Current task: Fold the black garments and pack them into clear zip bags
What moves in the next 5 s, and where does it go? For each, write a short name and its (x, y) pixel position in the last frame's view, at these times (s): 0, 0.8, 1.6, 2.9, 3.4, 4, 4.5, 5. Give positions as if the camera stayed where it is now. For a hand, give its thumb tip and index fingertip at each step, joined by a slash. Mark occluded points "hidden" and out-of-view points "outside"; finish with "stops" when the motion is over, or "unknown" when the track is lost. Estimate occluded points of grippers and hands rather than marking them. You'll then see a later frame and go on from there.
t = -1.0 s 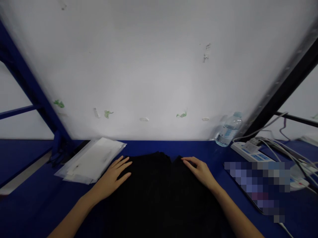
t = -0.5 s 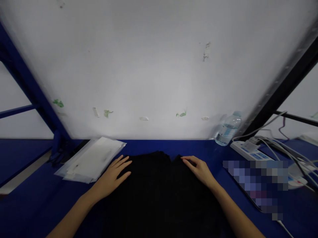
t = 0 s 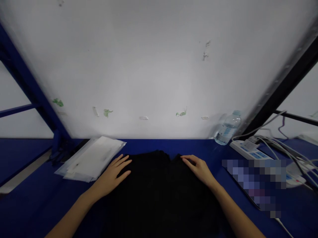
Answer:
black garment: (161, 192) (161, 192) (161, 192) (161, 192) (161, 192) (159, 194) (156, 195) (157, 198)
right hand: (184, 159)/(180, 158) (184, 159)/(180, 158) (184, 159)/(180, 158) (184, 159)/(180, 158) (184, 159)/(180, 157) (180, 152)/(178, 152) (157, 150)/(158, 150) (161, 153)/(160, 153)

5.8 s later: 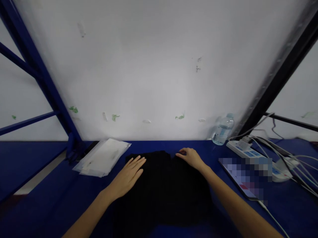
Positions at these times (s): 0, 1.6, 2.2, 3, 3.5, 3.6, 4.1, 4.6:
black garment: (162, 189) (162, 190) (161, 184) (164, 184) (148, 183) (148, 183) (151, 182) (158, 182)
left hand: (142, 171)/(148, 159) (122, 196)/(122, 197) (130, 166)/(128, 166) (131, 166)/(131, 170) (129, 167)/(130, 170) (129, 167)/(131, 170) (129, 167)/(130, 170) (137, 167)/(139, 170)
right hand: (177, 153)/(178, 153) (199, 179)/(196, 180) (190, 161)/(191, 164) (196, 158)/(199, 162) (156, 175)/(158, 179) (154, 177)/(157, 180) (171, 169)/(174, 170) (179, 164)/(182, 166)

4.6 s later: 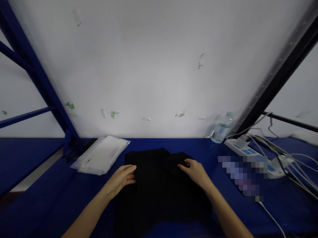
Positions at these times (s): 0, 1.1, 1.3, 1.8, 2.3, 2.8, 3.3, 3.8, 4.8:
black garment: (159, 180) (145, 182) (145, 182) (147, 176) (148, 175) (152, 178) (150, 181) (150, 178) (155, 173)
clear zip bag: (105, 153) (105, 153) (105, 153) (105, 153) (106, 152) (133, 158) (145, 160) stops
left hand: (138, 165)/(140, 168) (143, 172)/(143, 168) (143, 171)/(144, 169) (132, 161)/(130, 158) (117, 154)/(113, 157) (139, 170)/(139, 173) (147, 175)/(151, 175) (146, 168)/(148, 172) (145, 173)/(148, 176)
right hand: (180, 162)/(183, 164) (134, 207)/(134, 184) (144, 184)/(144, 172) (147, 167)/(147, 168) (148, 167)/(148, 167) (152, 179)/(152, 178) (153, 174)/(149, 168) (155, 177)/(149, 173) (149, 176)/(151, 178)

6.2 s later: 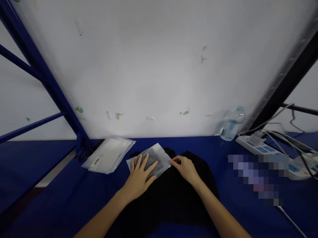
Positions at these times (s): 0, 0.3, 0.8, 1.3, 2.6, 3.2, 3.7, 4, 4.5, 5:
black garment: (151, 163) (151, 163) (152, 166) (154, 165) (175, 150) (195, 142) stops
black garment: (169, 192) (169, 192) (169, 192) (169, 192) (169, 192) (169, 192) (167, 189) (166, 189) (160, 191) (159, 192)
clear zip bag: (149, 162) (149, 163) (150, 165) (152, 164) (174, 149) (196, 143) stops
left hand: (155, 176)/(158, 162) (155, 175)/(149, 159) (172, 168)/(176, 168) (150, 180)/(153, 187) (142, 184)/(143, 166) (134, 161)/(136, 157) (131, 169)/(133, 169) (135, 175)/(138, 165) (128, 180)/(135, 169) (126, 180)/(133, 170)
right hand: (171, 161)/(171, 162) (172, 161)/(172, 164) (173, 159)/(174, 165) (174, 159)/(175, 166) (189, 144)/(189, 146) (172, 148)/(170, 147) (171, 160)/(169, 161) (186, 153)/(187, 152) (191, 163)/(186, 162) (212, 171)/(206, 166)

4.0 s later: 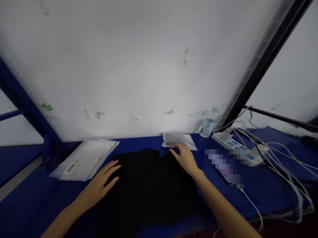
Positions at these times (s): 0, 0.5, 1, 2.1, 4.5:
black garment: (151, 189) (145, 192) (143, 194) (143, 194) (140, 197)
left hand: (117, 179)/(122, 168) (110, 185)/(118, 173) (108, 186)/(115, 174) (108, 186)/(116, 173) (84, 215)/(89, 208)
right hand: (170, 151)/(171, 150) (174, 160)/(169, 160) (192, 166)/(187, 162) (176, 166)/(175, 155) (181, 197)/(179, 198)

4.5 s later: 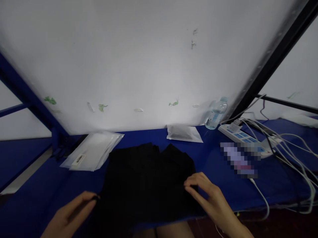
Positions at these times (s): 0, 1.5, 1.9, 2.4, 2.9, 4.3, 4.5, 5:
black garment: (147, 186) (152, 183) (141, 179) (143, 178) (159, 176) (152, 177) stops
clear zip bag: (95, 150) (95, 150) (95, 150) (95, 150) (95, 150) (94, 147) (96, 147) (119, 145)
left hand: (94, 201)/(98, 196) (118, 164)/(117, 162) (117, 166)/(117, 163) (116, 165)/(116, 162) (138, 168)/(138, 168) (109, 146)/(106, 146) (107, 147)/(104, 148) (124, 153)/(123, 157)
right hand: (188, 187)/(185, 187) (188, 158)/(193, 161) (163, 151)/(165, 151) (161, 159)/(167, 159) (180, 156)/(183, 157) (153, 167)/(159, 163) (153, 167)/(159, 163) (153, 172)/(154, 169)

